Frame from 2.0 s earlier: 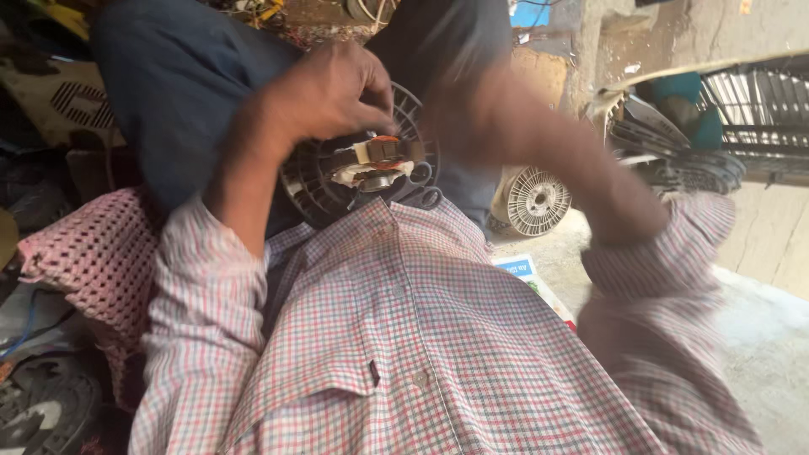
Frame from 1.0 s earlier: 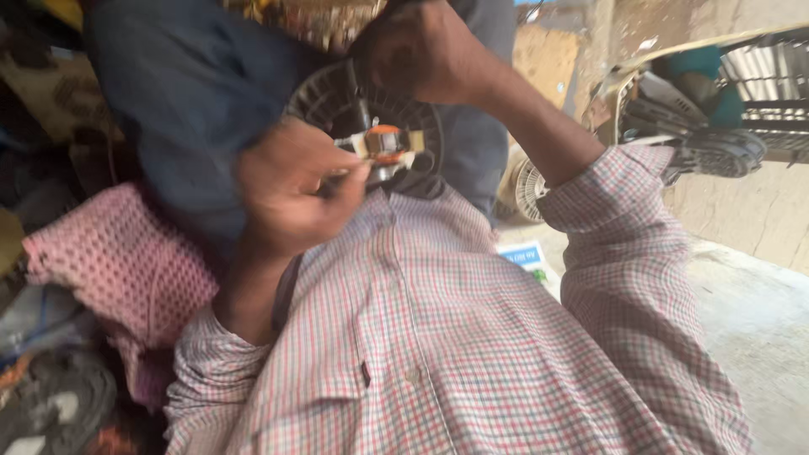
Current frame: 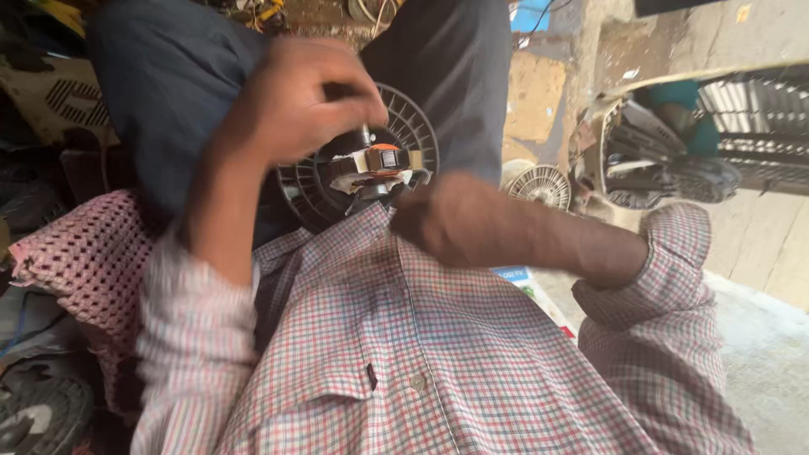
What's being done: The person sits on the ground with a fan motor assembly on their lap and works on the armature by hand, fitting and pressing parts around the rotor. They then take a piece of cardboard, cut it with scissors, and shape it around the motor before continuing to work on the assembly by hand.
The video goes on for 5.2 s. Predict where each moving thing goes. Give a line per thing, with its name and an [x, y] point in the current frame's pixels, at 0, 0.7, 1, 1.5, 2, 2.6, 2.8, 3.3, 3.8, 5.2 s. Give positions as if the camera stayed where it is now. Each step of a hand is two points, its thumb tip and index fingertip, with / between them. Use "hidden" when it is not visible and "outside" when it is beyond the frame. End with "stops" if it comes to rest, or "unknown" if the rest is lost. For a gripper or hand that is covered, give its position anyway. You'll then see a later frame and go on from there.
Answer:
thin copper winding wire: [387, 144] [388, 154] [373, 137] [371, 180] [384, 150] [385, 151] [373, 176] [378, 178] [384, 148] [385, 145]
left hand: [412, 121]/[407, 106] [385, 140]/[380, 127] [350, 141]/[338, 134] [364, 208]/[353, 204] [377, 205]/[382, 186] [389, 169]/[382, 154] [360, 185]/[345, 179] [370, 207]/[365, 205] [388, 108]/[383, 104] [400, 110]/[392, 96]
right hand: [414, 220]/[428, 221] [409, 218]/[414, 216] [402, 80]/[402, 75] [370, 116]/[375, 113] [405, 194]/[404, 192] [412, 228]/[401, 221] [374, 109]/[378, 99] [396, 156]/[385, 148] [401, 229]/[402, 224] [413, 225]/[420, 219]

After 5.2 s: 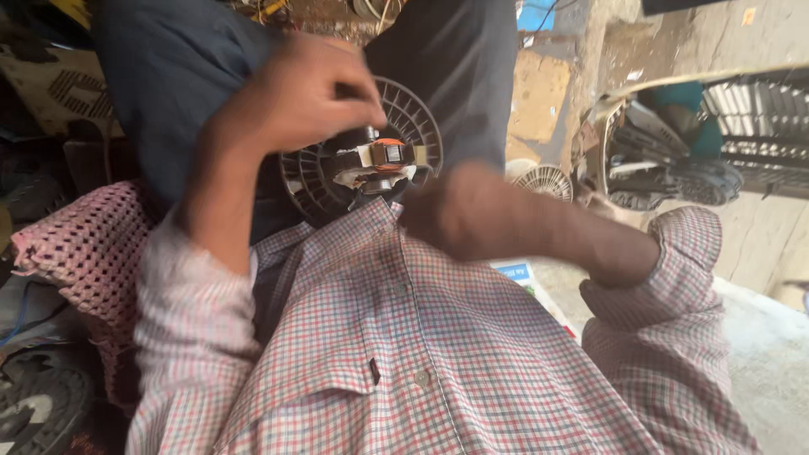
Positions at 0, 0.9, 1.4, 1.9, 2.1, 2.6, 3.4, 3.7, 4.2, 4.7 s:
thin copper winding wire: [389, 140] [374, 176] [387, 145] [389, 140] [379, 179] [386, 142] [383, 176] [411, 116] [370, 154] [378, 170]
left hand: [405, 105]/[398, 91] [361, 202]/[348, 202] [393, 167]/[384, 162] [400, 127]/[394, 110] [376, 208]/[375, 193] [392, 122]/[394, 100] [369, 211]/[368, 205] [415, 115]/[397, 96] [326, 147]/[319, 141] [363, 213]/[356, 203]
right hand: [416, 222]/[422, 216] [381, 112]/[381, 105] [405, 229]/[389, 217] [438, 189]/[432, 195] [410, 177]/[406, 179] [417, 251]/[423, 244] [409, 170]/[400, 169] [429, 95]/[429, 93] [384, 96]/[393, 83] [393, 136]/[389, 131]

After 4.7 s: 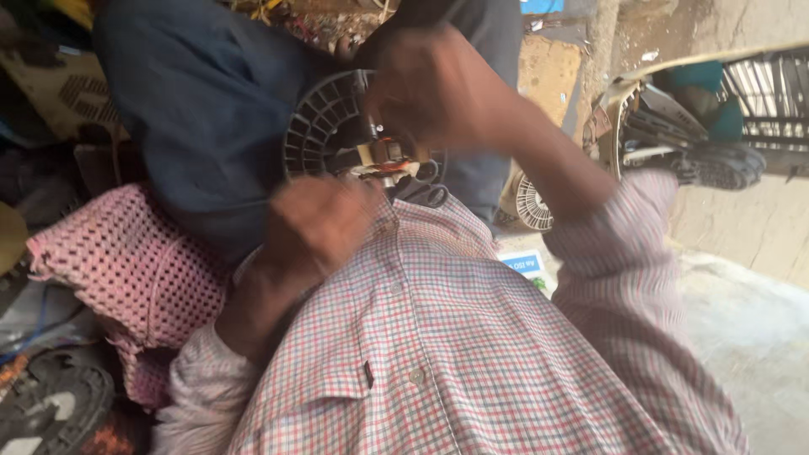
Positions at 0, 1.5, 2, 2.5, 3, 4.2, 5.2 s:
thin copper winding wire: [383, 166] [390, 133] [385, 168] [393, 138] [394, 141] [405, 214] [409, 108]
left hand: [370, 209]/[362, 199] [390, 133]/[372, 126] [375, 198]/[368, 189] [391, 125]/[388, 121] [397, 194]/[399, 187] [395, 216]/[398, 211] [397, 111]/[379, 105]
right hand: [398, 131]/[394, 125] [422, 71]/[425, 64] [399, 127]/[390, 117] [431, 245]/[418, 238] [423, 181]/[406, 170] [427, 222]/[428, 219] [420, 77]/[424, 71]

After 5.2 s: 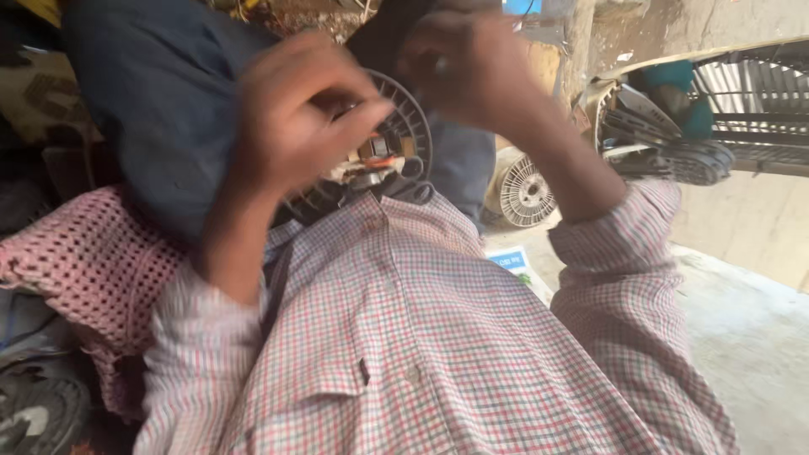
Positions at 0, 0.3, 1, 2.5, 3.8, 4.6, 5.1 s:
thin copper winding wire: [392, 106] [377, 137] [368, 173] [356, 141] [362, 126] [380, 134] [375, 111]
left hand: [380, 109]/[362, 104] [369, 147]/[365, 129] [378, 188]/[368, 184] [329, 134]/[316, 132] [345, 135]/[330, 127] [398, 114]/[386, 94] [359, 106]/[340, 108]
right hand: [402, 76]/[407, 70] [405, 223]/[405, 215] [389, 175]/[386, 176] [376, 64]/[378, 60] [391, 70]/[388, 59] [424, 151]/[419, 147] [397, 56]/[395, 49]

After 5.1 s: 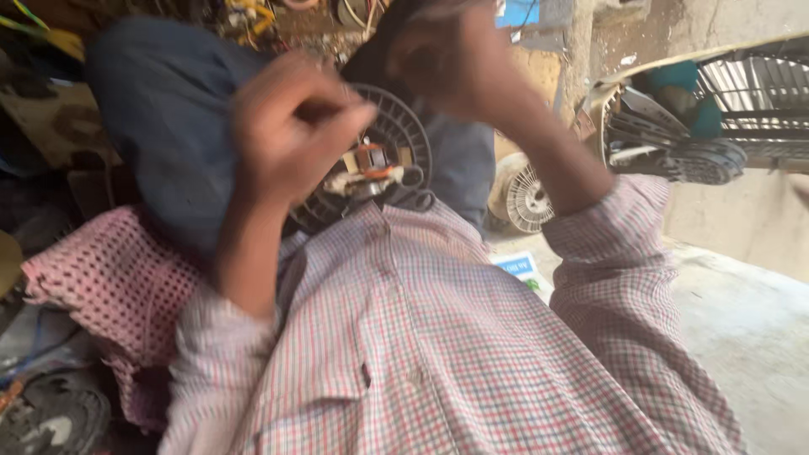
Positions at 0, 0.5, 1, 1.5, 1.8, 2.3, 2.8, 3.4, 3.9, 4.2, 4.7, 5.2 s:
thin copper winding wire: [375, 124] [365, 177] [374, 150] [377, 144] [367, 175] [402, 115] [368, 177] [376, 149] [377, 145] [369, 172] [376, 149] [381, 144]
left hand: [360, 120]/[342, 123] [356, 228]/[347, 211] [366, 182]/[369, 173] [386, 134]/[379, 115] [361, 204]/[345, 201] [371, 122]/[357, 115] [351, 190]/[342, 190] [370, 211]/[368, 197] [387, 122]/[383, 105] [350, 189]/[342, 191] [374, 224]/[378, 204] [386, 121]/[377, 107]
right hand: [396, 70]/[393, 64] [366, 125]/[362, 116] [400, 215]/[390, 208] [430, 180]/[431, 171] [355, 117]/[360, 116] [424, 113]/[432, 105] [369, 95]/[373, 80] [396, 187]/[384, 186] [403, 227]/[413, 222] [370, 106]/[363, 103] [403, 203]/[399, 196] [409, 209]/[422, 201]

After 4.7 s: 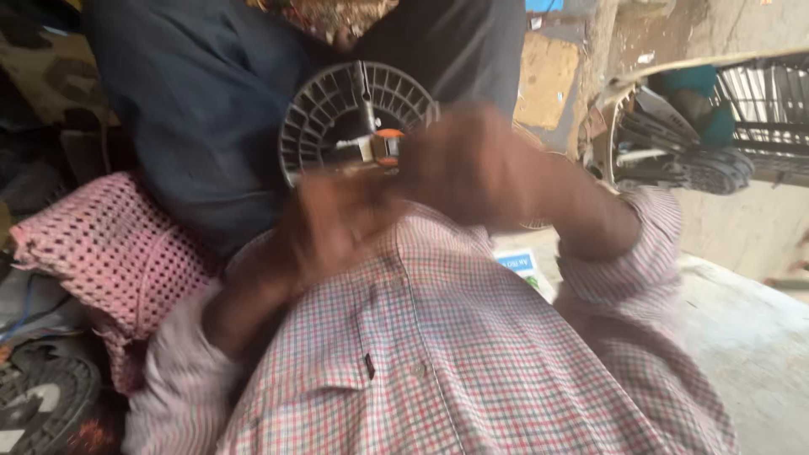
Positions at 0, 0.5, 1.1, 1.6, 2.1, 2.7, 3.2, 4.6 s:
thin copper winding wire: [389, 134] [394, 128] [393, 130] [404, 105] [379, 160] [381, 163] [394, 137] [386, 160]
left hand: [381, 212]/[388, 192] [402, 106]/[393, 89] [397, 128]/[389, 108] [380, 105]/[364, 99] [365, 178]/[355, 183] [373, 192]/[368, 189] [392, 141]/[388, 128] [389, 194]/[378, 185]
right hand: [412, 192]/[409, 185] [416, 199]/[430, 191] [438, 173]/[418, 173] [417, 71]/[418, 63] [376, 98]/[371, 89] [388, 125]/[384, 119] [408, 223]/[404, 217] [397, 135]/[394, 131]

